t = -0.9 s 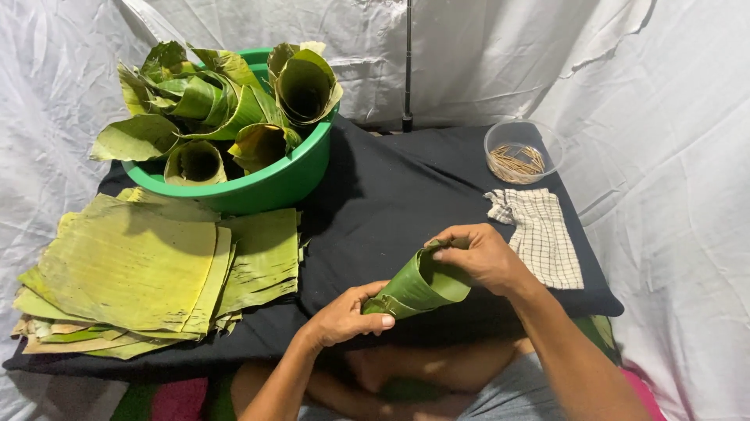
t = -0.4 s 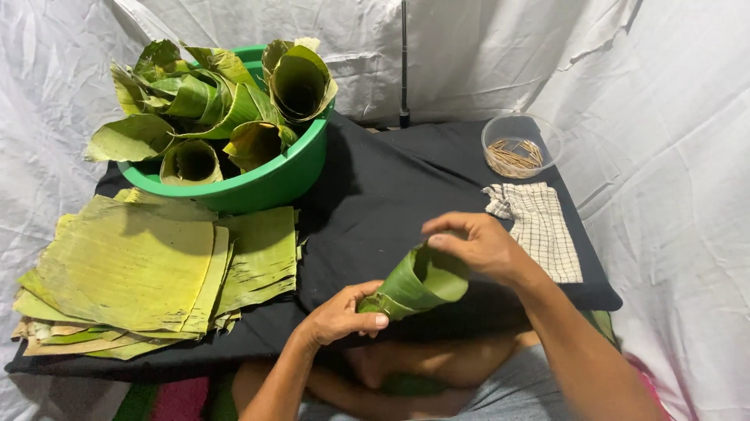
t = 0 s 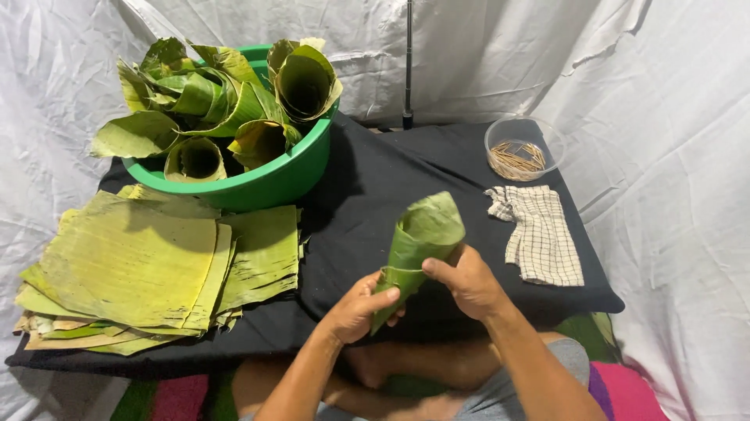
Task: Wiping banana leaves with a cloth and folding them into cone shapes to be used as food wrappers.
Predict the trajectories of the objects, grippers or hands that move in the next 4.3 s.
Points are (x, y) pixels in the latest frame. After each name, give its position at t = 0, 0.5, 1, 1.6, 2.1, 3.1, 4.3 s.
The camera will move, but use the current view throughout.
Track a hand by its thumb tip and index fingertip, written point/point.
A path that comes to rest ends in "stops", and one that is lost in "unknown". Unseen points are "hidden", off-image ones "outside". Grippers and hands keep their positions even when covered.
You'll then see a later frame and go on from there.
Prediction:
green banana leaf cone: (415, 254) (418, 246) (410, 233) (422, 290) (417, 289) (383, 221) (190, 125)
left hand: (397, 290)/(408, 278) (409, 289)/(400, 257) (408, 282)/(393, 240) (394, 281)/(397, 277) (389, 283)/(390, 277) (364, 274)/(354, 236) (184, 161)/(139, 110)
right hand: (420, 265)/(420, 233) (419, 262)/(425, 243) (416, 276)/(417, 240) (425, 296)/(425, 263) (417, 300)/(423, 261) (396, 269)/(391, 239) (199, 156)/(211, 97)

